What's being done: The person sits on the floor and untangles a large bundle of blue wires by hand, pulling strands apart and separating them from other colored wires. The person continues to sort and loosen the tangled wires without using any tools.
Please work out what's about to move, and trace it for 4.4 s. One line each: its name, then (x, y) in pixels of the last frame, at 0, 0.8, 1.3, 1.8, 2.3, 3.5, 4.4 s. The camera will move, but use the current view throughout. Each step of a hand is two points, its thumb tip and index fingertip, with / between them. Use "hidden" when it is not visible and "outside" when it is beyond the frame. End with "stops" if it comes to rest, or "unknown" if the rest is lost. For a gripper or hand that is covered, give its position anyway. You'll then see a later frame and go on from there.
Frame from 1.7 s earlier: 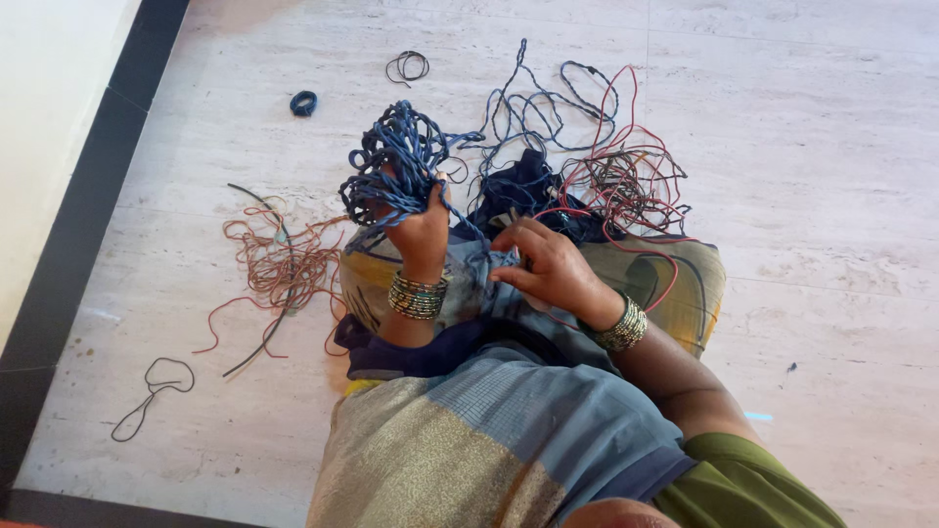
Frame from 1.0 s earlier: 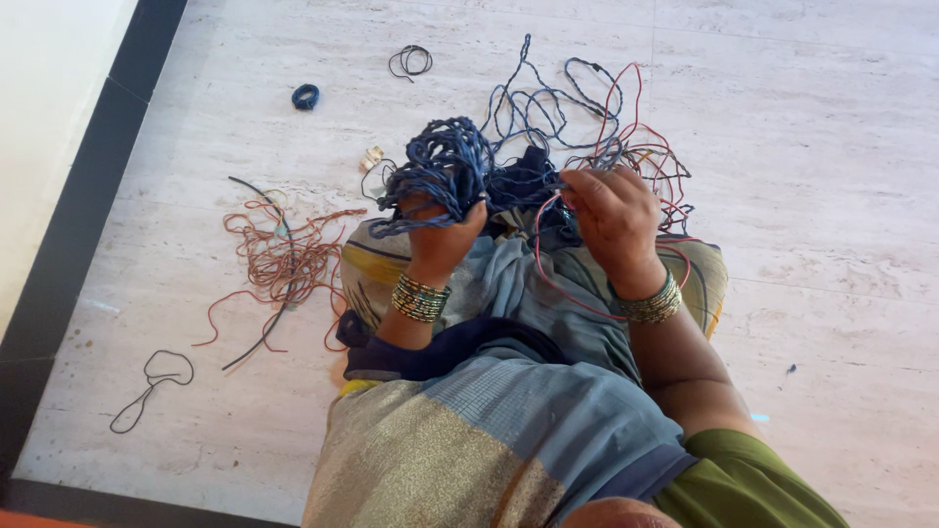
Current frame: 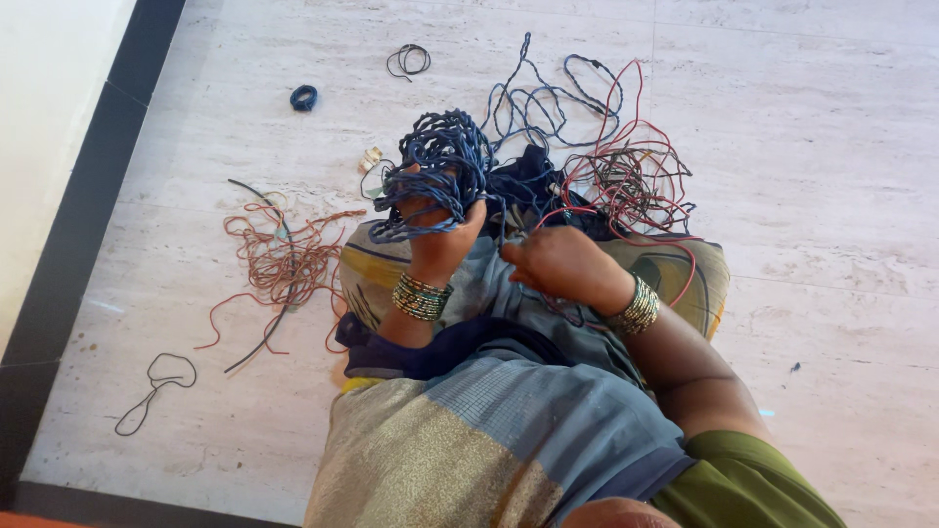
bundle of twisted blue wire: (440, 170) (504, 234) (456, 165) (503, 209) (420, 155) (472, 183) (410, 160)
small grey cloth: hidden hidden (551, 270) (543, 283) (534, 296) (548, 257) (525, 228)
left hand: (479, 198)/(460, 178) (484, 261)/(496, 221) (399, 182)/(413, 151) (458, 216)/(478, 178) (379, 182)/(378, 148) (497, 221)/(489, 187) (425, 174)/(403, 158)
right hand: (511, 278)/(521, 262) (540, 188)/(549, 173) (534, 228)/(527, 210) (512, 208)/(502, 193) (507, 274)/(494, 244) (510, 230)/(526, 211) (530, 213)/(533, 173)

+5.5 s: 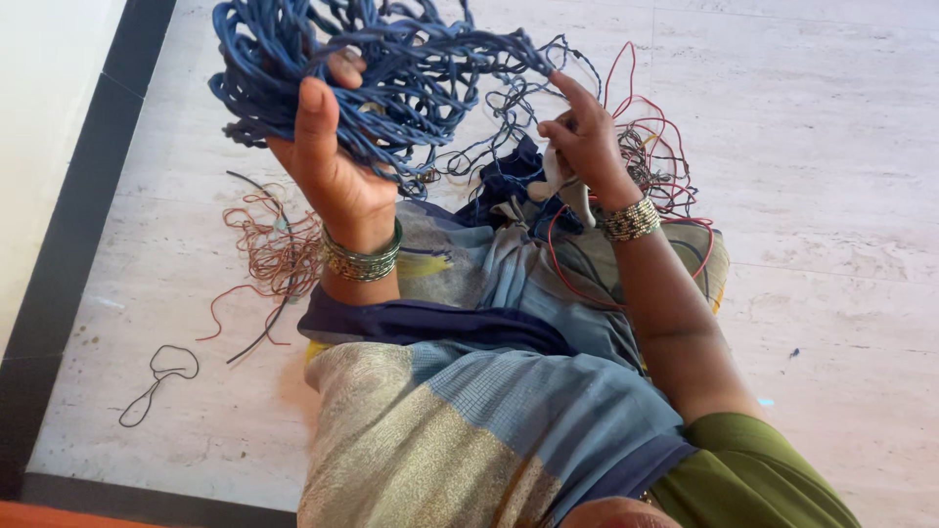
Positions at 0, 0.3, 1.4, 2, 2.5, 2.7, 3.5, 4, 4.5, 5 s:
bundle of twisted blue wire: (345, 73) (367, 75) (431, 213) (362, 147) (412, 155) (456, 177) (486, 197) (484, 213) (470, 208) (477, 205)
small grey cloth: (562, 183) (540, 183) (723, 132) (562, 234) (507, 212) (517, 207) (566, 186) (619, 166) (515, 194) (539, 206)
left hand: (313, 95)/(308, 60) (279, 99)/(306, 22) (419, 220)/(429, 201) (293, 191)/(316, 153) (461, 175)/(434, 164) (501, 200)/(479, 189) (526, 251)/(508, 205) (512, 230)/(507, 199) (501, 215)/(493, 181) (501, 227)/(499, 193)
right hand: (541, 131)/(556, 78) (519, 114)/(529, 71) outside/(810, 11) (527, 194)/(540, 194) (501, 235)/(508, 223) (506, 228)/(515, 215) (520, 240)/(526, 225) (681, 130)/(692, 116) (504, 229)/(495, 205) (557, 199)/(553, 194)

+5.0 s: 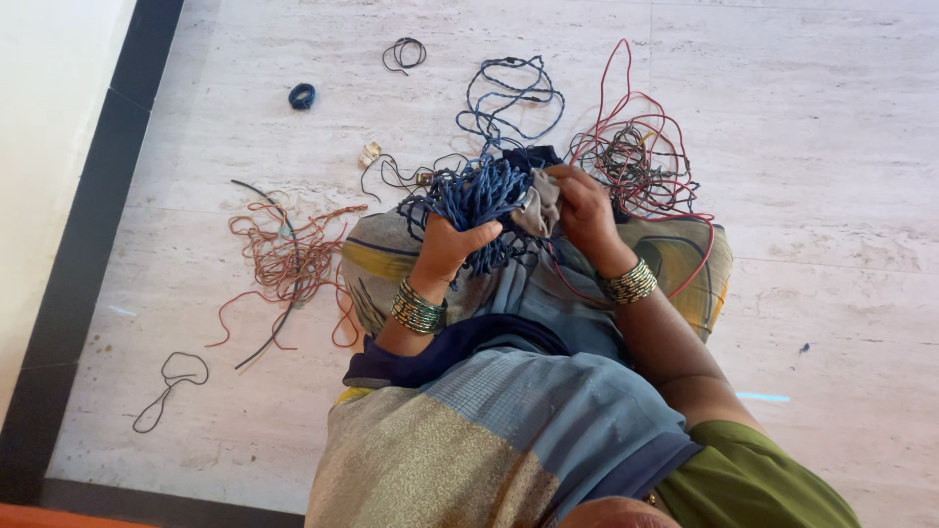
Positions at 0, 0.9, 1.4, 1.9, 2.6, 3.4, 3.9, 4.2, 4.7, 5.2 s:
bundle of twisted blue wire: (472, 205) (472, 208) (468, 208) (469, 208) (449, 197) (443, 189) (476, 229) (440, 223) (406, 193) (394, 181)
small grey cloth: (537, 204) (528, 197) (568, 187) (541, 185) (578, 184) (558, 198) (590, 165) (614, 140) (564, 205) (566, 218)
left hand: (497, 226)/(495, 192) (499, 237)/(494, 205) (478, 233)/(469, 200) (486, 236)/(479, 198) (426, 218)/(420, 181) (396, 214)/(406, 174) (438, 264)/(450, 208) (408, 259)/(413, 201) (335, 224)/(358, 180) (409, 189)/(384, 177)
right hand: (554, 196)/(551, 191) (532, 211)/(540, 197) (593, 184)/(597, 174) (547, 200)/(555, 190) (591, 178)/(592, 170) (549, 186)/(549, 170) (509, 224)/(496, 210) (644, 98)/(637, 89) (561, 180)/(562, 174) (499, 253)/(508, 252)

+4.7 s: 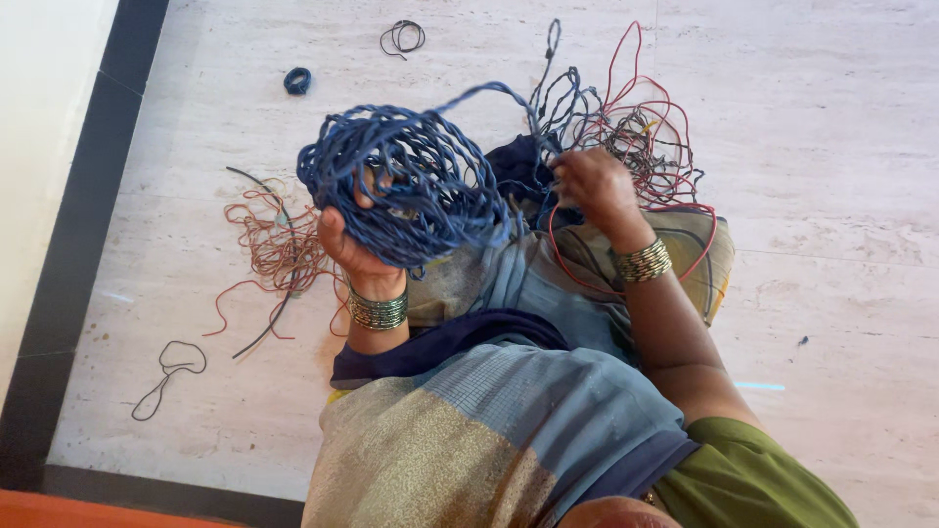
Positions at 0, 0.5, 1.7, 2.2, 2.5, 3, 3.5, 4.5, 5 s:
bundle of twisted blue wire: (403, 183) (391, 171) (457, 187) (478, 193) (481, 196) (452, 181) (431, 172) stops
small grey cloth: (565, 195) (567, 208) (521, 278) (535, 271) (537, 271) (536, 274) (523, 265) (546, 222) (563, 223)
left hand: (330, 216)/(354, 170) (407, 179)/(381, 166) (491, 199)/(476, 186) (499, 232)/(489, 206) (510, 257)/(499, 202) (493, 216)/(470, 186) (471, 189)/(453, 172) (448, 175)/(426, 146) (438, 174)/(419, 151)
right hand: (562, 169)/(563, 163) (499, 244)/(508, 243) (497, 247)/(497, 238) (502, 241)/(503, 234) (506, 240)/(507, 233) (504, 245)/(502, 220) (502, 243)/(493, 210) (537, 189)/(535, 164) (564, 195)/(561, 184)

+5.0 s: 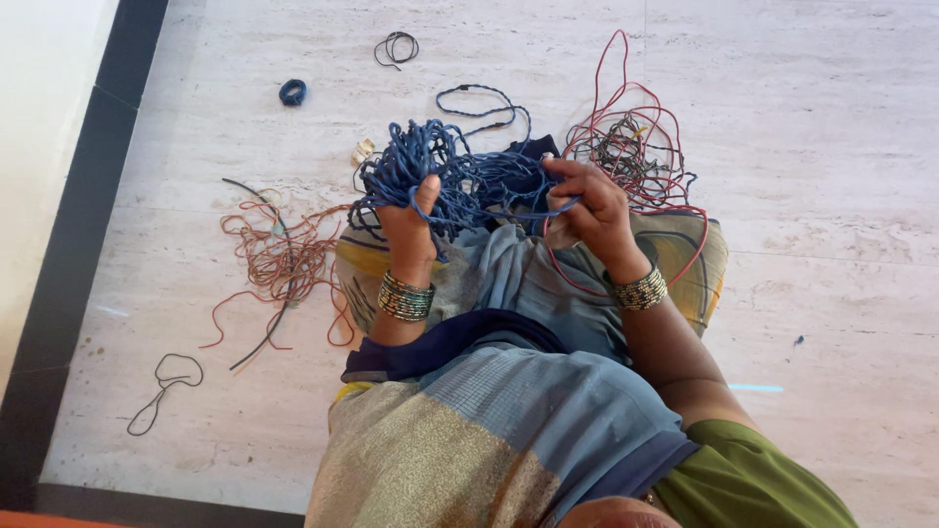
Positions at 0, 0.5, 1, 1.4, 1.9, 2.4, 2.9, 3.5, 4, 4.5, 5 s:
bundle of twisted blue wire: (425, 179) (421, 177) (451, 177) (383, 106) (372, 87) (409, 107) (415, 144) (484, 234) (469, 227) (483, 233) (459, 227)
small grey cloth: (559, 227) (552, 237) (532, 225) (529, 214) (513, 202) (484, 248) hidden hidden (571, 162) (501, 162) hidden
left hand: (434, 180)/(416, 157) (446, 182)/(431, 164) (461, 187)/(448, 162) (423, 119)/(384, 97) (458, 94)/(378, 77) (487, 135)/(449, 110) (470, 180)/(448, 148) (455, 252)/(479, 211) (442, 258)/(456, 194) (454, 268)/(469, 196) (394, 251)/(425, 202)
right hand: (559, 200)/(556, 190) (547, 216)/(544, 196) (516, 218)/(517, 187) (532, 184)/(526, 169) (511, 205)/(521, 153) (471, 215)/(473, 171) (573, 160)/(579, 152) (515, 207)/(512, 190) (632, 118)/(592, 112) (544, 190)/(520, 173) (487, 252)/(479, 216)

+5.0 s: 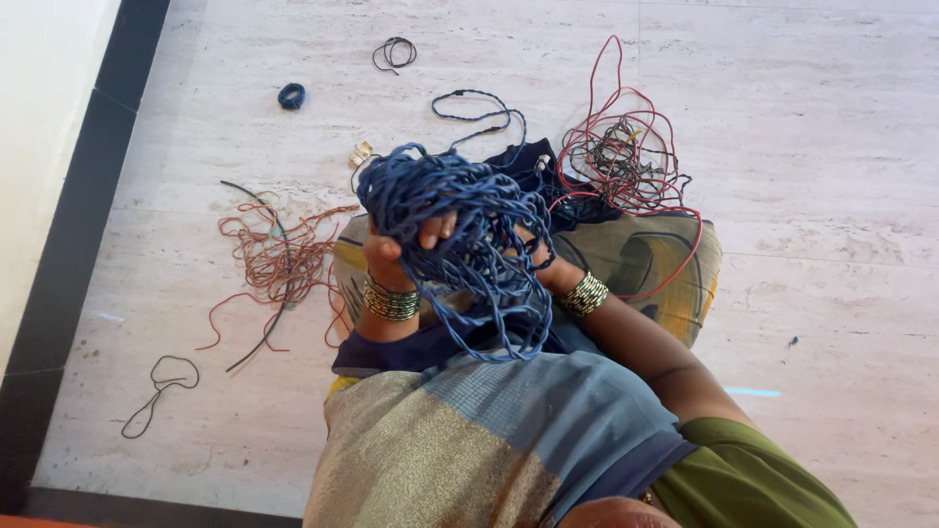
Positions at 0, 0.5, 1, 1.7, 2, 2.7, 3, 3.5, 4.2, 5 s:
bundle of twisted blue wire: (458, 227) (485, 237) (473, 234) (440, 207) (427, 198) (431, 197) (425, 193) (363, 165) (382, 163) (459, 177)
small grey cloth: hidden hidden hidden (525, 215) (525, 215) (525, 214) (525, 213) (512, 221) (489, 236) (519, 242)
left hand: (393, 251)/(424, 202) (432, 265)/(479, 207) (414, 261)/(460, 196) (399, 251)/(415, 187) (361, 223)/(388, 164) (379, 227)/(392, 166) (362, 220)/(381, 165) (288, 196)/(316, 152) (400, 175)/(381, 161) (510, 221)/(486, 184)
right hand: (485, 253)/(477, 218) (518, 193)/(499, 185) (497, 245)/(490, 226) (527, 233)/(515, 211) (515, 240)/(506, 233) (519, 238)/(510, 231) (532, 231)/(514, 214) (524, 232)/(513, 214) (511, 251)/(493, 230) (533, 248)/(513, 235)

